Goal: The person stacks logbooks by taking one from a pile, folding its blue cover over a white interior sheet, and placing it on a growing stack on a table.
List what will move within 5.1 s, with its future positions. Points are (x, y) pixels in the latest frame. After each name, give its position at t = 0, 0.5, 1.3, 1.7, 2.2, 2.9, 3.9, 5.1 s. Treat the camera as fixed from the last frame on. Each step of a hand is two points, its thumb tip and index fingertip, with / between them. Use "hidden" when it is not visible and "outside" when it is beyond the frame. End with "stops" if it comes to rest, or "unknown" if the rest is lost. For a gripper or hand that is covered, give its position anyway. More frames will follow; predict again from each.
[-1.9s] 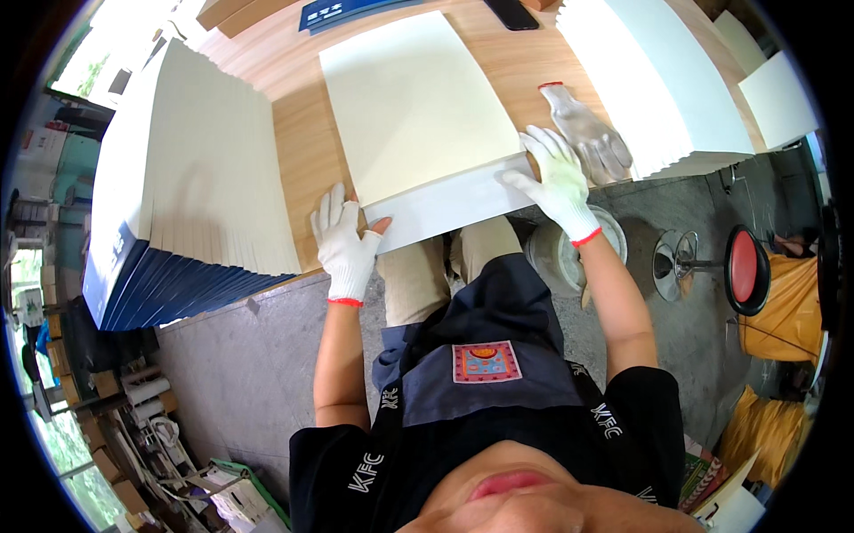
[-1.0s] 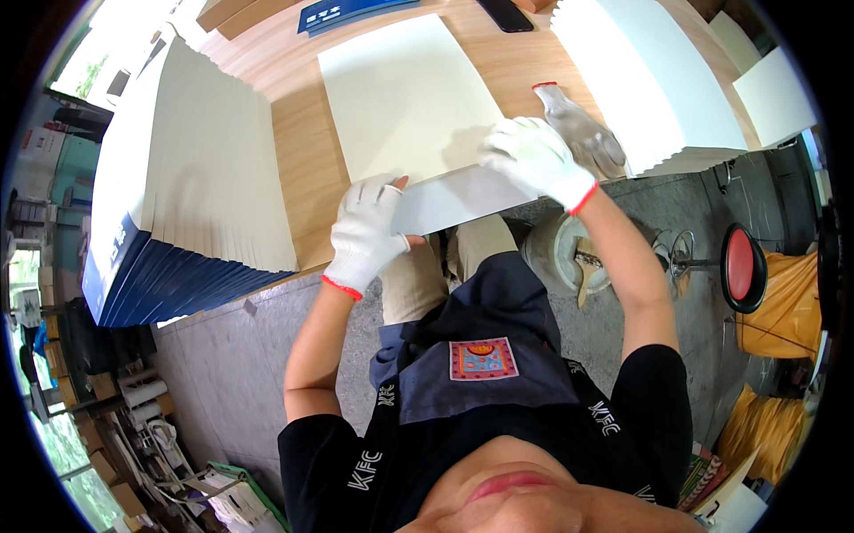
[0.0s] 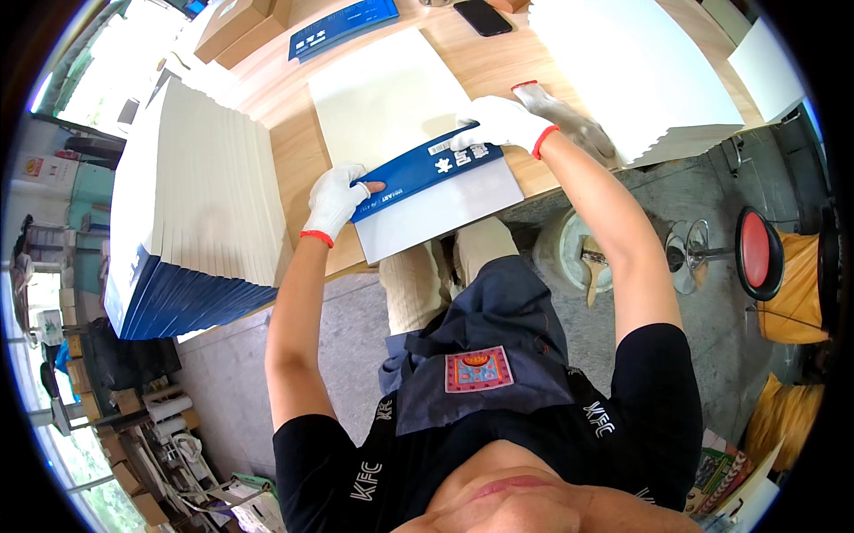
white logbook with blue cover strip: (398, 117) (397, 116) (403, 108) (395, 105) (398, 111) (397, 110) (171, 139) (128, 197)
dirty spare glove with red cuff: (567, 120) (567, 120) (413, 199) (374, 223) (549, 139) (570, 132) stops
left hand: (381, 186)/(364, 190) (376, 190)/(421, 144) (391, 176)/(455, 157) (382, 175)/(456, 160) (423, 167)/(438, 158) (369, 188)/(373, 181) (120, 316)/(117, 265) (151, 274)/(113, 252)
right hand: (454, 149)/(465, 128) (449, 145)/(466, 136) (418, 207)/(405, 195) (370, 219)/(362, 211) (532, 128)/(525, 114) (503, 137)/(479, 136) (278, 17)/(266, 5) (281, 189)/(300, 169)

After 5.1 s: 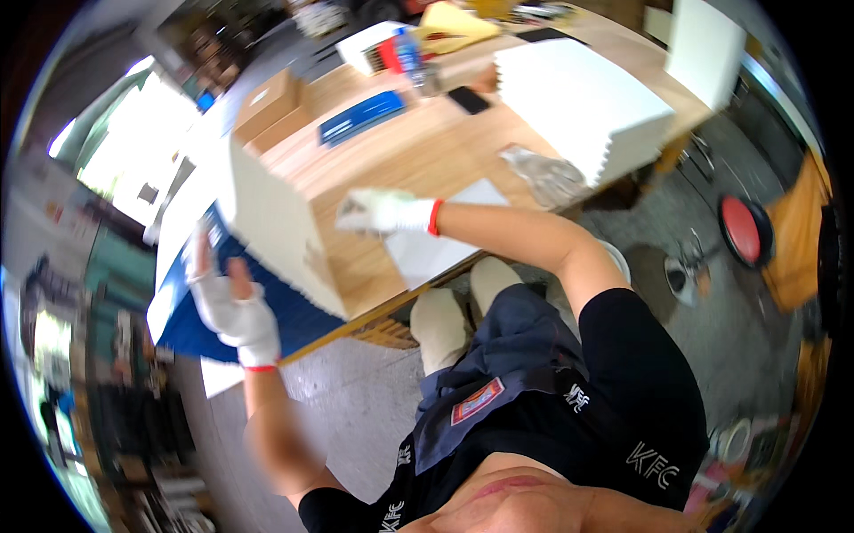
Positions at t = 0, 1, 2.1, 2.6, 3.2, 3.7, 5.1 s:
white logbook with blue cover strip: (576, 91) (624, 94) (428, 182) stops
left hand: (233, 255)/(202, 228) (573, 106)/(577, 114) (374, 229)/(374, 218) (384, 243)/(362, 238) (409, 283)/(380, 264) (409, 286)/(383, 264) (428, 289)/(413, 248)
right hand: (337, 226)/(348, 217) (530, 250)/(525, 256) (468, 179)/(476, 188) (474, 180)/(493, 173) (499, 231)/(506, 192) (500, 235)/(508, 199) (502, 232)/(511, 200)

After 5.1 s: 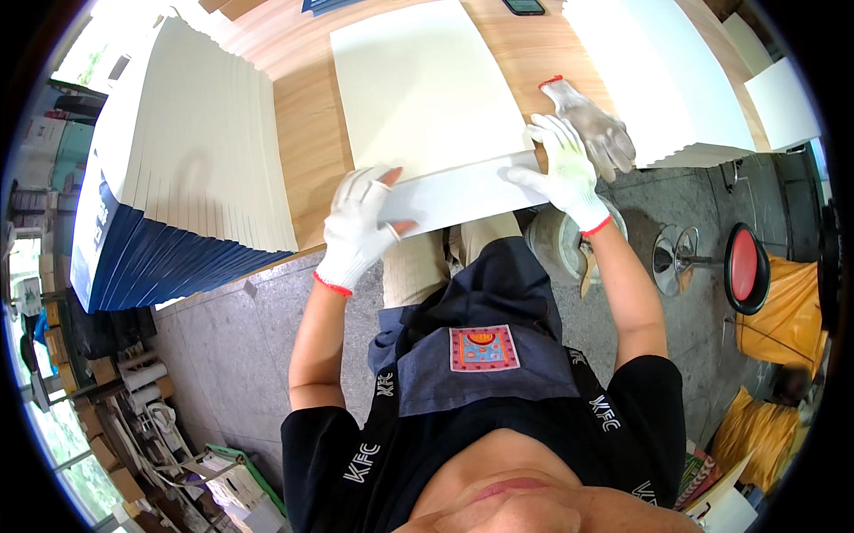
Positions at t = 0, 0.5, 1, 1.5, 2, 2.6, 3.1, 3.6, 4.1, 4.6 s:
white logbook with blue cover strip: (427, 96) (426, 93) (422, 93) (422, 93) (430, 86) (429, 92) (423, 89) (424, 80) (423, 85) (417, 67)
dirty spare glove with red cuff: (591, 127) (591, 127) (591, 127) (591, 127) (591, 127) (435, 175) (383, 195) (582, 123) (608, 131) (608, 131)
left hand: (401, 221)/(391, 169) (407, 231)/(409, 172) (394, 178)/(401, 168) (389, 162)/(371, 162) (393, 157)/(469, 142) (403, 143)/(468, 140) (387, 138)/(459, 143) (421, 137)/(462, 135) (351, 175)/(370, 164) (354, 129)/(359, 122)
right hand: (510, 172)/(533, 136) (511, 171)/(530, 133) (474, 147)/(502, 141) (475, 134)/(484, 115) (479, 122)/(488, 111) (428, 184)/(424, 176) (380, 196)/(379, 189) (565, 104)/(558, 86) (523, 148)/(506, 130) (479, 52)/(458, 59)

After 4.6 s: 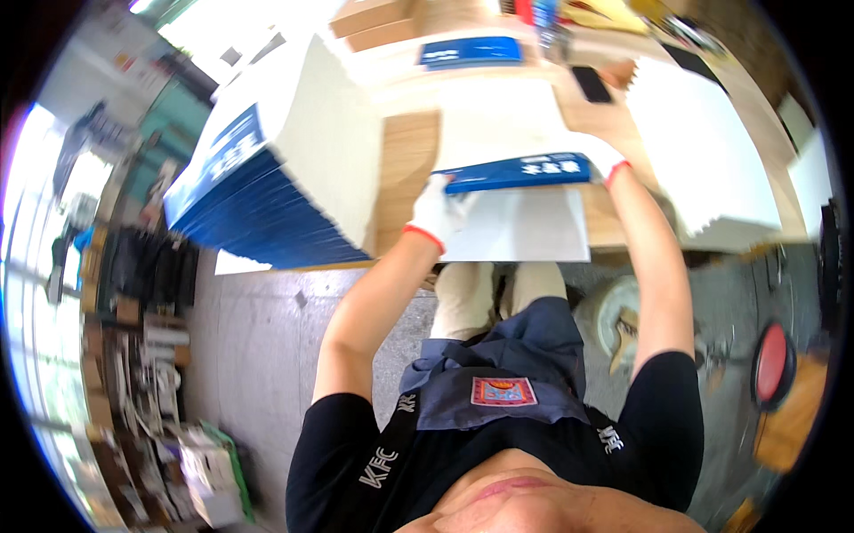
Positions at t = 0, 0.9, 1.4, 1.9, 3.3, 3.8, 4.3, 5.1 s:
white logbook with blue cover strip: (504, 136) (231, 104) (235, 115) stops
white logbook block: hidden hidden hidden (741, 179) (745, 153) (544, 153) (520, 153) (515, 157)
left hand: (446, 175)/(451, 171) (172, 184)/(181, 183) (171, 189)/(164, 184) (602, 173)/(605, 136) (701, 129)/(705, 134) (445, 151)/(452, 143) (447, 207)/(422, 184) (458, 244)/(435, 206)
right hand: (556, 132)/(538, 136) (282, 58)/(314, 63) (289, 66)/(337, 75) (509, 230)/(512, 231) (614, 266)/(603, 272) (602, 147)/(586, 161) (571, 177)/(591, 173) (564, 233)/(589, 201)

